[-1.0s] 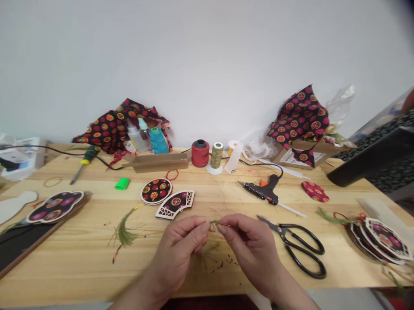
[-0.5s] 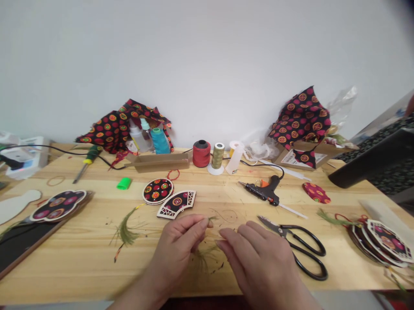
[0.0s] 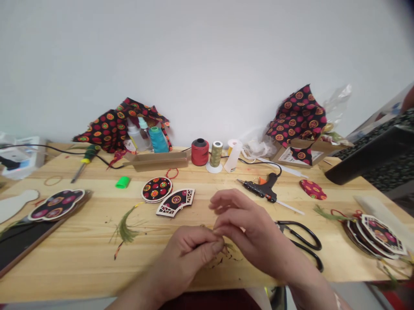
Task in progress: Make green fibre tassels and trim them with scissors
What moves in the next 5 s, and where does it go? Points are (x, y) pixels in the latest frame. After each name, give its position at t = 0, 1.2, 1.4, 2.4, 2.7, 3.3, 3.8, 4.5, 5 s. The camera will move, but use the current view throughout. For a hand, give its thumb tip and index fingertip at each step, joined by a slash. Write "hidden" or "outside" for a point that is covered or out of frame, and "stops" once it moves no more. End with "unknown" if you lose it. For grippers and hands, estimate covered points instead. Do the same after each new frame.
green fibre tassel: (219, 239) (215, 228) (215, 230) (219, 232) (219, 229) (213, 224) (213, 223) (212, 220) (217, 240)
left hand: (221, 242)/(220, 266) (214, 229)/(216, 243) (215, 229)/(218, 239) (218, 234)/(228, 235) (218, 234)/(226, 235) (211, 225)/(216, 226) (212, 228)/(218, 225) (211, 222)/(215, 227) (220, 238)/(229, 248)
right hand: (223, 224)/(215, 235) (217, 225)/(216, 226) (223, 224)/(215, 230) (214, 228)/(220, 233) (217, 226)/(221, 233) (223, 230)/(217, 236) (223, 237)/(217, 243) (221, 242)/(215, 253) (223, 232)/(219, 238)

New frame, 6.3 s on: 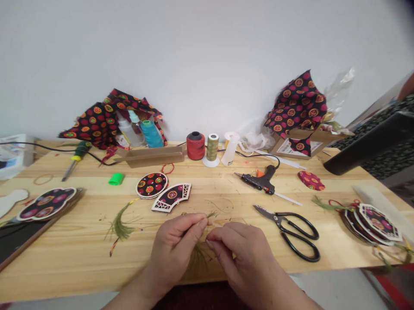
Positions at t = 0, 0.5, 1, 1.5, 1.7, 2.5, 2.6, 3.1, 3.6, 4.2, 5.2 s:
left hand: (205, 223)/(214, 220) (208, 222)/(215, 219) (208, 220)/(212, 220) (207, 217)/(210, 221) (208, 218)/(211, 222) (211, 218)/(214, 221) (214, 223)/(219, 226) (205, 220)/(210, 224) (206, 220)/(212, 214) (207, 215)/(210, 217) (208, 217)/(211, 220)
right hand: (215, 240)/(211, 248) (218, 246)/(211, 256) (218, 239)/(213, 250) (216, 237)/(215, 252) (216, 235)/(214, 246) (219, 241)/(214, 249) (220, 240)/(215, 243) (216, 222)/(213, 229) (217, 231)/(210, 236) (216, 235)/(209, 242) (214, 242)/(209, 251)

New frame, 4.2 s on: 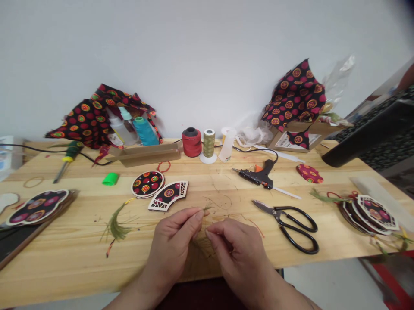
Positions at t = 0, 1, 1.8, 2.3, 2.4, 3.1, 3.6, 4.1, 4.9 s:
green fibre tassel: (204, 213) (206, 214) (211, 220) (209, 219) (210, 218) (213, 221) stops
left hand: (203, 213)/(206, 215) (205, 214)/(208, 218) (210, 220)/(213, 224) (207, 218)/(209, 226) (207, 218)/(210, 226) (212, 220)/(212, 235) (210, 219)/(216, 224) (210, 216)/(212, 217) (212, 218)/(215, 228)
right hand: (213, 233)/(206, 240) (211, 240)/(207, 249) (215, 217)/(209, 213) (215, 221)/(210, 218) (213, 220)/(210, 220) (214, 218)/(213, 220) (216, 215)/(212, 220) stops

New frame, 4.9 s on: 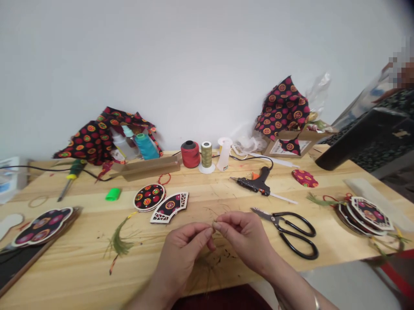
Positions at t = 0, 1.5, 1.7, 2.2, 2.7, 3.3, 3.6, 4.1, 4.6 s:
green fibre tassel: (213, 228) (206, 224) (208, 225) (213, 233) (208, 226) (210, 230) (207, 227) (213, 238) (213, 236)
left hand: (213, 228)/(216, 238) (205, 222)/(208, 234) (207, 223)/(210, 233) (211, 235)/(214, 244) (205, 225)/(208, 234) (208, 229)/(210, 238) (205, 225)/(206, 236) (213, 237)/(215, 248) (212, 236)/(217, 242)
right hand: (216, 224)/(212, 232) (213, 237)/(211, 246) (215, 241)/(211, 249) (215, 223)/(214, 231) (212, 229)/(210, 227) (213, 228)/(209, 227) (212, 230)/(209, 228) (212, 229)/(213, 234) (209, 228)/(209, 228)

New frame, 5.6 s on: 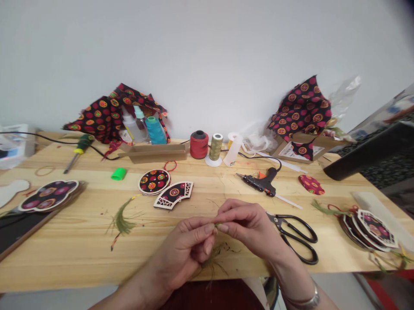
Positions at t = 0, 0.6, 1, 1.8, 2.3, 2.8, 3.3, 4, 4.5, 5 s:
green fibre tassel: (215, 227) (213, 219) (208, 214) (209, 217) (214, 224) (208, 214) (211, 218) (217, 229) stops
left hand: (215, 225)/(222, 227) (211, 218)/(212, 231) (208, 215)/(210, 221) (209, 217)/(211, 224) (212, 223)/(215, 231) (208, 213)/(208, 227) (211, 217)/(211, 232) (216, 228)/(212, 245) (220, 231)/(217, 246) (220, 227)/(225, 235)
right hand: (220, 228)/(213, 223) (222, 222)/(218, 227) (214, 232)/(205, 236) (220, 234)/(212, 241) (220, 219)/(217, 225) (217, 221)/(206, 220) (222, 216)/(210, 223) (219, 212)/(215, 218) (214, 221)/(209, 229) (218, 217)/(216, 225)

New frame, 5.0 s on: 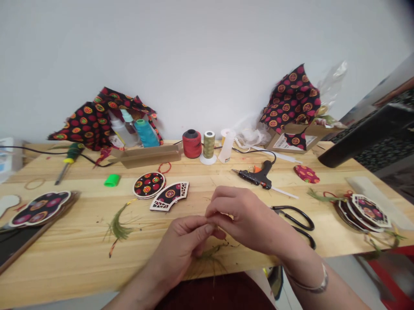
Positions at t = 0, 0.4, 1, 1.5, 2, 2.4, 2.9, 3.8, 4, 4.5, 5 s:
green fibre tassel: (215, 228) (205, 213) (217, 228) (209, 218) (211, 216) (210, 216) (208, 214) (208, 213) stops
left hand: (215, 224)/(221, 232) (205, 212)/(208, 219) (217, 228)/(219, 240) (208, 217)/(209, 223) (208, 215)/(213, 223) (208, 215)/(211, 223) (207, 214)/(209, 225) (206, 213)/(208, 225) (206, 213)/(208, 225) (208, 213)/(208, 225) (208, 212)/(207, 219)
right hand: (212, 215)/(211, 223) (216, 240)/(216, 244) (217, 216)/(214, 225) (214, 217)/(207, 219) (216, 216)/(211, 212) (218, 220)/(212, 226) (216, 229)/(209, 233) (222, 231)/(219, 241) (221, 233)/(221, 241) (221, 235)/(224, 247) (227, 237)/(226, 251)

